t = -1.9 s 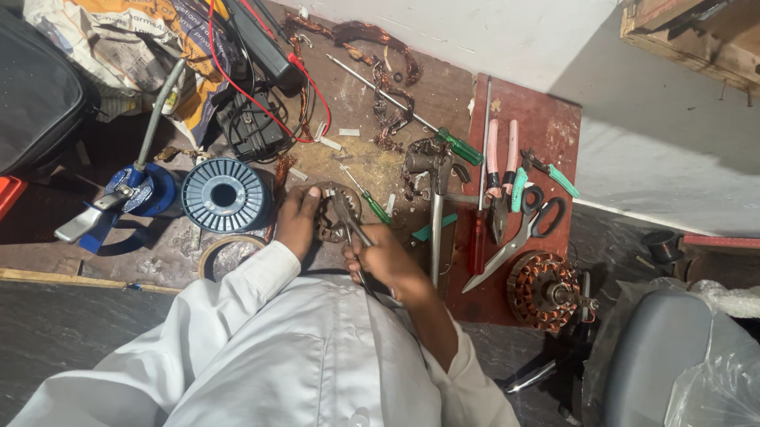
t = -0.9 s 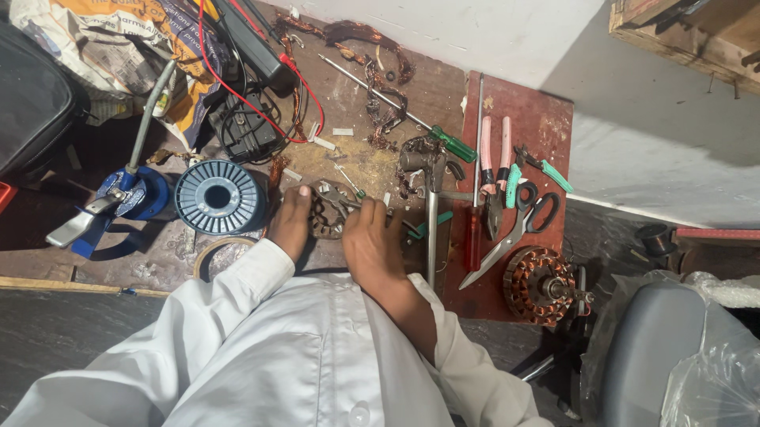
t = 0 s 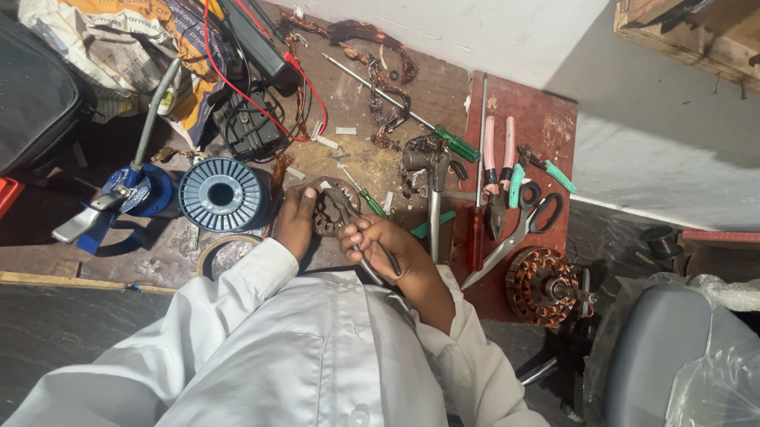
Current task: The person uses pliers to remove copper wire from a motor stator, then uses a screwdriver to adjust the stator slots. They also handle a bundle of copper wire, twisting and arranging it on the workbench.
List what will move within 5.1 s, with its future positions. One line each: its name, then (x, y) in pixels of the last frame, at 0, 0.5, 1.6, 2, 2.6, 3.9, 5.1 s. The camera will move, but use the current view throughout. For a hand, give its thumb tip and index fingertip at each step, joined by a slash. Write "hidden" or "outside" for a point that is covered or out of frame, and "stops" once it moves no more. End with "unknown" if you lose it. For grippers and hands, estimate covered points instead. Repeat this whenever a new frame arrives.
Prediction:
metal pliers: (356, 231) (341, 209) (346, 212) (366, 214) (387, 224) (373, 229) (371, 230)
left hand: (310, 190)/(309, 190) (309, 190)/(308, 188) (310, 188)/(309, 189) (309, 187)/(309, 190) (322, 187)/(313, 193) (310, 178)/(311, 183) (311, 174)/(313, 182)
right hand: (362, 243)/(368, 229) (353, 247)/(355, 228) (348, 239)/(356, 237) (350, 234)/(354, 225) (382, 253)/(380, 232) (395, 265)/(389, 232) (386, 258)/(393, 249)

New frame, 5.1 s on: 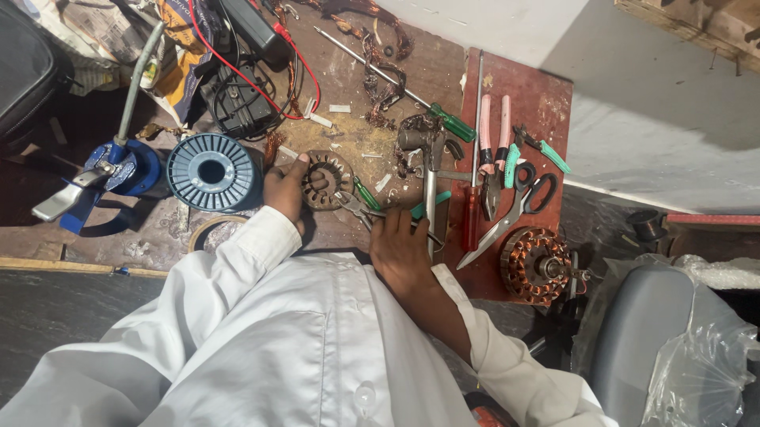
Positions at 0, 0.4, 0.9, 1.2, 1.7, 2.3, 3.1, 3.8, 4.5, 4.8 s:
metal pliers: (365, 213) (361, 213) (363, 214) (375, 228) (373, 216) (370, 215) (381, 219) (387, 199) (380, 215) (384, 215)
right hand: (380, 241)/(387, 232) (387, 239)/(392, 236) (379, 244)/(379, 244) (390, 252)/(389, 234) (377, 241)/(371, 243) (392, 249)/(391, 228) (403, 241)/(399, 234) (382, 220)/(372, 207) (398, 254)/(397, 230) (392, 251)/(393, 227)

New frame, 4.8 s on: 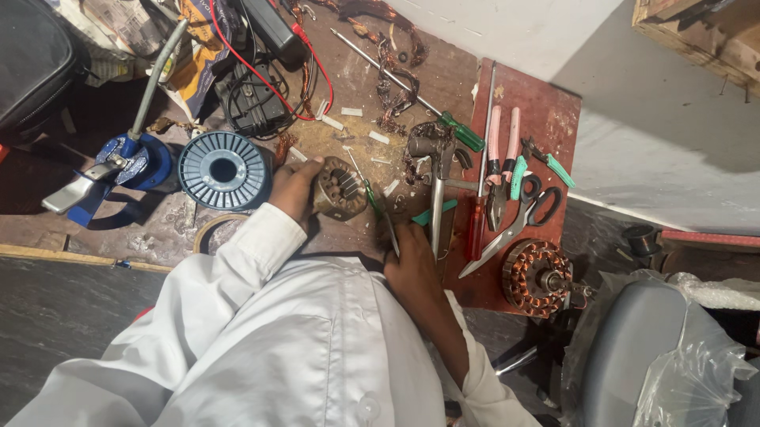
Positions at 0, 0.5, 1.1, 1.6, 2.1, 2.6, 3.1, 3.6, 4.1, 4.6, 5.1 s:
metal pliers: (387, 218) (378, 219) (396, 229) (394, 223) (391, 209) (378, 212) (374, 203) (373, 203) (367, 202) (381, 225) (381, 206)
bare slotted stator ring: (340, 189) (339, 190) (346, 175) (362, 176) (357, 183) (338, 165) stops
left hand: (316, 159)/(319, 166) (325, 161)/(321, 166) (336, 164)/(326, 138) (374, 174)/(354, 148) (357, 189)/(349, 166) (319, 142)/(306, 159) stops
right hand: (393, 255)/(395, 231) (385, 253)/(387, 231) (394, 262)/(387, 250) (385, 242)/(380, 229) (386, 225)/(377, 211) (384, 235)/(389, 218) (383, 225)/(393, 208) (379, 226)/(387, 220) (379, 226)/(382, 224) (386, 250)/(389, 233) (393, 244)/(390, 223)

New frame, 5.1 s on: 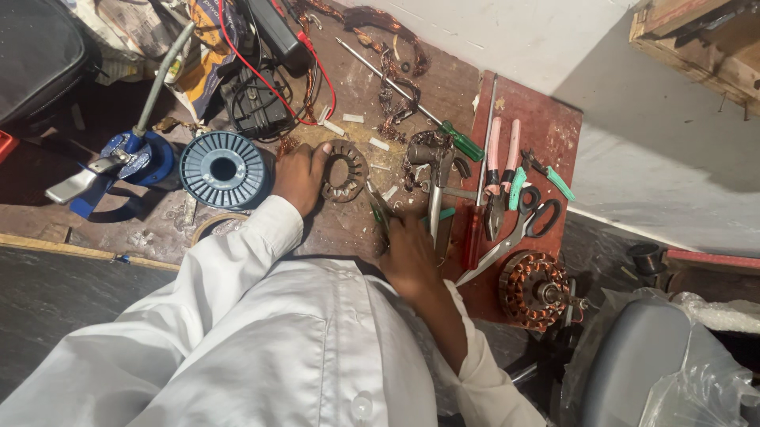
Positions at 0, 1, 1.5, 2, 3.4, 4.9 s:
metal pliers: (381, 213) (397, 210) (367, 215) (371, 214) (365, 212) (378, 222)
right hand: (392, 251)/(389, 230) (396, 241)/(392, 231) (380, 248)/(381, 230) (380, 241)/(388, 227) (379, 245)/(377, 244) (391, 265)/(391, 244)

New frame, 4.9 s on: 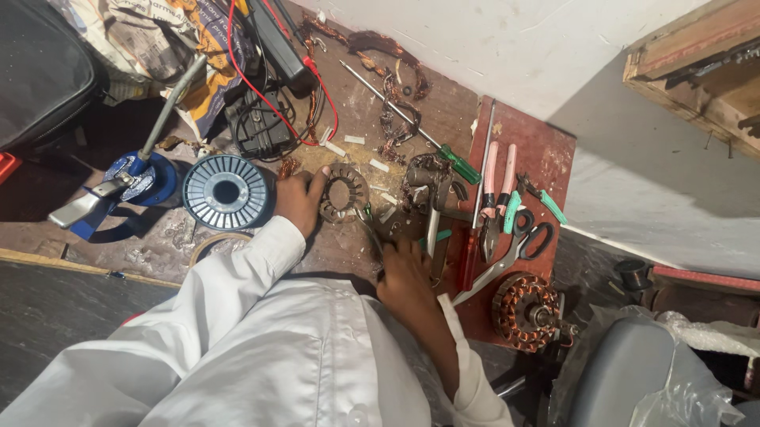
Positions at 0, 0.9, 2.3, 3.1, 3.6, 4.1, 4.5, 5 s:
metal pliers: (374, 236) (372, 241) (380, 233) (364, 229) (362, 224) (362, 218) (361, 214) (354, 211)
bare slotted stator ring: (341, 193) (341, 191) (333, 195) (334, 193) (334, 183) (334, 177) stops
left hand: (326, 170)/(316, 186) (327, 168)/(316, 185) (318, 173)/(307, 188) (318, 169)/(308, 185) (314, 162)/(306, 178) (313, 161)/(307, 177) (313, 158)/(306, 175) (311, 157)/(303, 170)
right hand: (386, 280)/(386, 259) (378, 269)/(375, 252) (384, 266)/(369, 247) (366, 273)/(349, 246) (366, 277)/(374, 241) (371, 253)/(376, 238) (365, 242)/(377, 233) (362, 241)/(370, 234)

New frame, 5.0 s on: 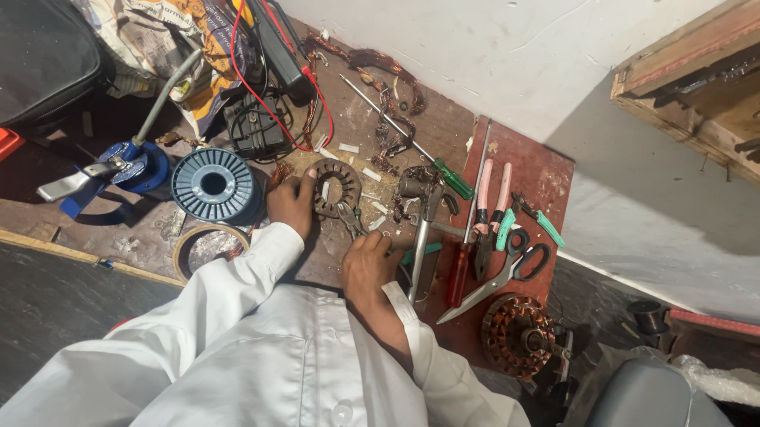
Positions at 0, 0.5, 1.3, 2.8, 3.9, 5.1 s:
metal pliers: (353, 227) (351, 223) (361, 239) (380, 249) (355, 236) (355, 230)
left hand: (312, 170)/(305, 184) (312, 168)/(305, 183) (313, 164)/(305, 177) (308, 171)/(305, 185) (322, 188)/(307, 185) (329, 201)/(316, 187)
right hand: (359, 256)/(367, 250) (367, 252)/(372, 250) (358, 260)/(357, 252) (377, 268)/(360, 248) (350, 258)/(351, 251) (354, 257)/(357, 250)

